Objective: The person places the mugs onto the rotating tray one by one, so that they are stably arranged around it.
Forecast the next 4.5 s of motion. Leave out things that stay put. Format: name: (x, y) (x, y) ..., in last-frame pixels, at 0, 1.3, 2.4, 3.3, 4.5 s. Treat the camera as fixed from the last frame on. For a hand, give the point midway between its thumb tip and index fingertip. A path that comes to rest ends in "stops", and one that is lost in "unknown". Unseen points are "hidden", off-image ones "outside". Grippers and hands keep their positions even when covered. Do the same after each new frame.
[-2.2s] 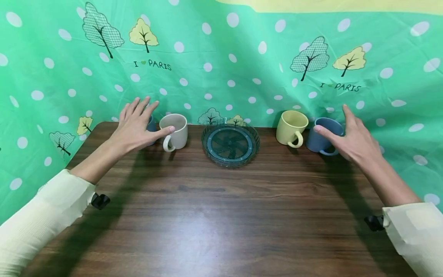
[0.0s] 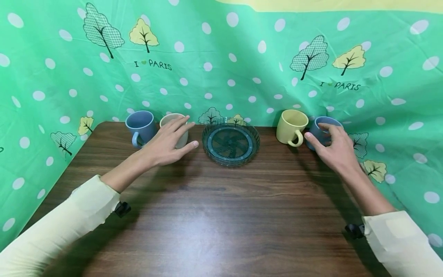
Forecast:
left hand: (201, 133) (208, 140) (213, 148) (213, 152) (213, 152)
right hand: (322, 128) (313, 133) (307, 135) (304, 135) (306, 138)

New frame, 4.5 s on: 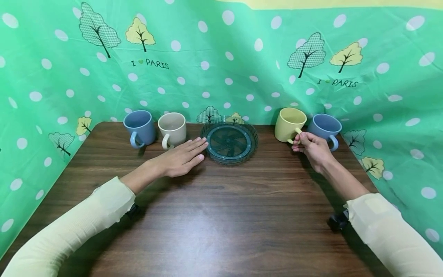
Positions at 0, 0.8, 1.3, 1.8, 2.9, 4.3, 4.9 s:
yellow mug: (290, 125) (284, 124) (277, 123) (271, 119) (255, 120) (239, 128) (235, 131)
right hand: (304, 136) (301, 134) (295, 135) (291, 131) (276, 131) (260, 139) (256, 142)

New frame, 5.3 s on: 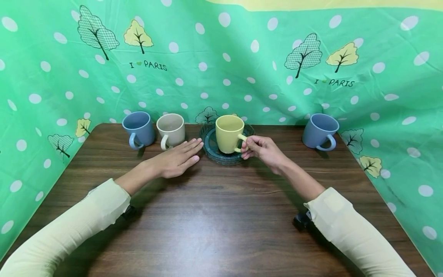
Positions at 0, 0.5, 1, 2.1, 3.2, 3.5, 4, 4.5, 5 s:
yellow mug: (229, 134) (225, 136) (222, 138) stops
right hand: (251, 145) (247, 148) (245, 150) (245, 152) (256, 147) (263, 146) (278, 143) (297, 139) (313, 138)

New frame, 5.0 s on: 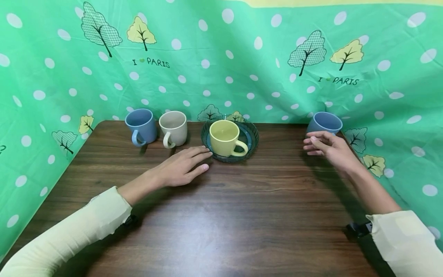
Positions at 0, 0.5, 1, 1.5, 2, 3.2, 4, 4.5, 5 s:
right hand: (316, 137) (326, 137) (334, 136) (342, 138) (345, 138) (343, 140) (336, 140) (339, 142) (341, 141)

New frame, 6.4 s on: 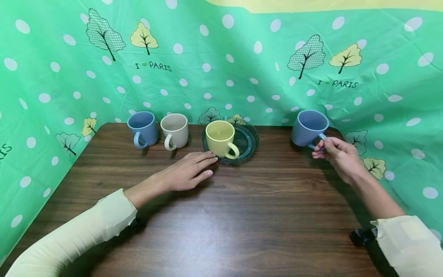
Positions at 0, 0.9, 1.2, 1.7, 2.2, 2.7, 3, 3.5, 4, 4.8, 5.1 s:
yellow mug: (220, 138) (218, 137) (217, 137) (217, 136) (216, 136) (215, 134) (214, 134) stops
blue mug: (309, 129) (297, 130) (295, 130) (293, 129) (285, 129) (280, 127) (277, 127) (269, 128) (262, 128) (250, 131) (247, 133)
left hand: (221, 167) (219, 164) (219, 164) (219, 163) (218, 162) (215, 160) (214, 159) (213, 158) stops
right hand: (329, 144) (317, 145) (315, 145) (313, 144) (305, 143) (301, 142) (299, 140) (292, 141) (286, 140) (277, 140) (275, 139)

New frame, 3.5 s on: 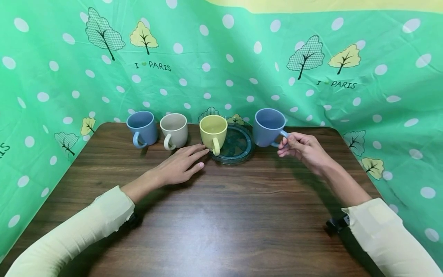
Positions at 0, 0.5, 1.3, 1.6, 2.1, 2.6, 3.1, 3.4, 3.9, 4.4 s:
blue mug: (269, 128) (261, 128) (250, 131) (246, 133) (241, 135) (243, 135) (243, 135) (240, 138) (236, 142) (234, 142)
right hand: (292, 141) (285, 140) (276, 140) (274, 139) (269, 138) (267, 132) (268, 136) (265, 138) (261, 141) (259, 140)

